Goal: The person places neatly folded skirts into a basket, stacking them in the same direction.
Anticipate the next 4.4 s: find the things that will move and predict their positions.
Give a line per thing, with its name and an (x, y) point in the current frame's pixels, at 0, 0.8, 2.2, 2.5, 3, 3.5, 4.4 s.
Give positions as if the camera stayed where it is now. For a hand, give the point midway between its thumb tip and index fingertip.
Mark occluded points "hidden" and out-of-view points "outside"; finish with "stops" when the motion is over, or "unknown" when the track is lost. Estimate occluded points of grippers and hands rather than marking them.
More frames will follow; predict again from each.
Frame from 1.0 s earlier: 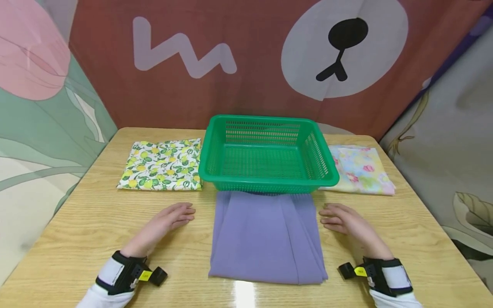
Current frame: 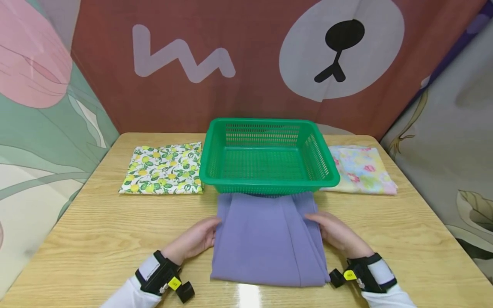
folded purple skirt: (269, 239) (268, 239) (271, 236) (272, 235) (270, 232) (269, 213) (269, 141)
left hand: (229, 220) (242, 223) (240, 216) (240, 216) (237, 213) (231, 201) (228, 143)

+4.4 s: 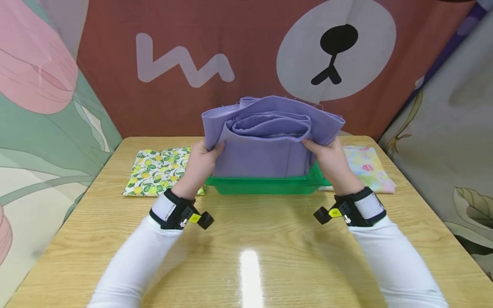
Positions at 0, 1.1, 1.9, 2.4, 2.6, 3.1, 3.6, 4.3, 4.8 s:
folded purple skirt: (267, 141) (262, 153) (256, 157) (258, 159) stops
left hand: (228, 144) (236, 150) (237, 147) (242, 155) (243, 158) (241, 153) (235, 174) (228, 198) (237, 219)
right hand: (306, 128) (290, 150) (283, 156) (285, 162) (290, 160) (294, 155) (304, 173) (311, 198) (308, 215)

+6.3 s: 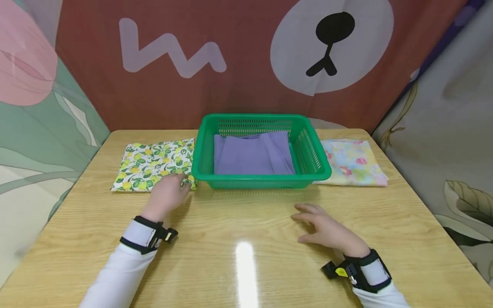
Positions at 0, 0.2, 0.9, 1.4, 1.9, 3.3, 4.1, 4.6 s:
folded lemon-print skirt: (156, 165) (156, 166) (155, 167) (152, 179) (151, 195) (171, 241) (198, 245) (224, 242)
left hand: (190, 182) (182, 172) (175, 172) (172, 182) (168, 199) (189, 245) (221, 250) (246, 247)

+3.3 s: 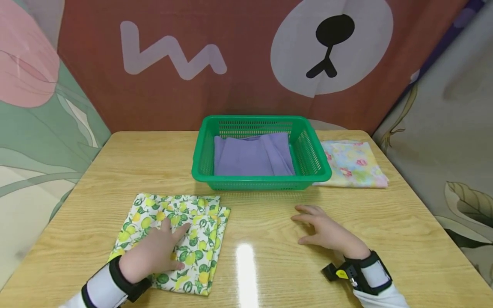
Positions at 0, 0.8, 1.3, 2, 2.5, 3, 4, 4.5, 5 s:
folded lemon-print skirt: (171, 242) (198, 245) (224, 243) (246, 238) (257, 234) (265, 233) stops
left hand: (189, 246) (221, 251) (246, 248) (269, 242) (279, 238) (287, 237) (218, 209) (226, 218) (238, 217)
right hand: (297, 231) (297, 231) (297, 231) (298, 229) (302, 223) (309, 220) (311, 213) (301, 224) (294, 222)

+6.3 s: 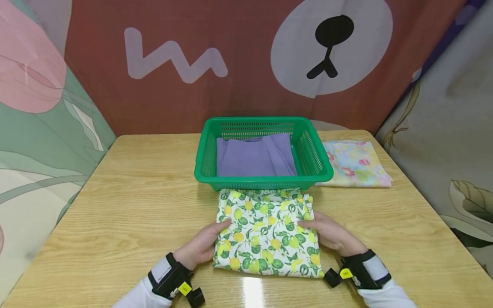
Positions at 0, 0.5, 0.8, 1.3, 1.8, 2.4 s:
folded lemon-print skirt: (267, 232) (268, 231) (268, 233) (270, 218) (267, 164) (269, 135)
left hand: (238, 216) (235, 214) (236, 216) (230, 210) (226, 170) (226, 144)

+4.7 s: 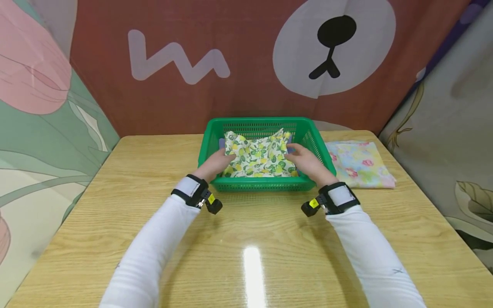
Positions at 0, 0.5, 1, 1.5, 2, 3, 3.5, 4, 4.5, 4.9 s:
left hand: (233, 151) (235, 152) (237, 156) (236, 149) (230, 167) (217, 201) (216, 212) (209, 224) unknown
right hand: (288, 149) (287, 155) (289, 165) (288, 153) (296, 174) (319, 200) (316, 217) (316, 225) (316, 224) (326, 203)

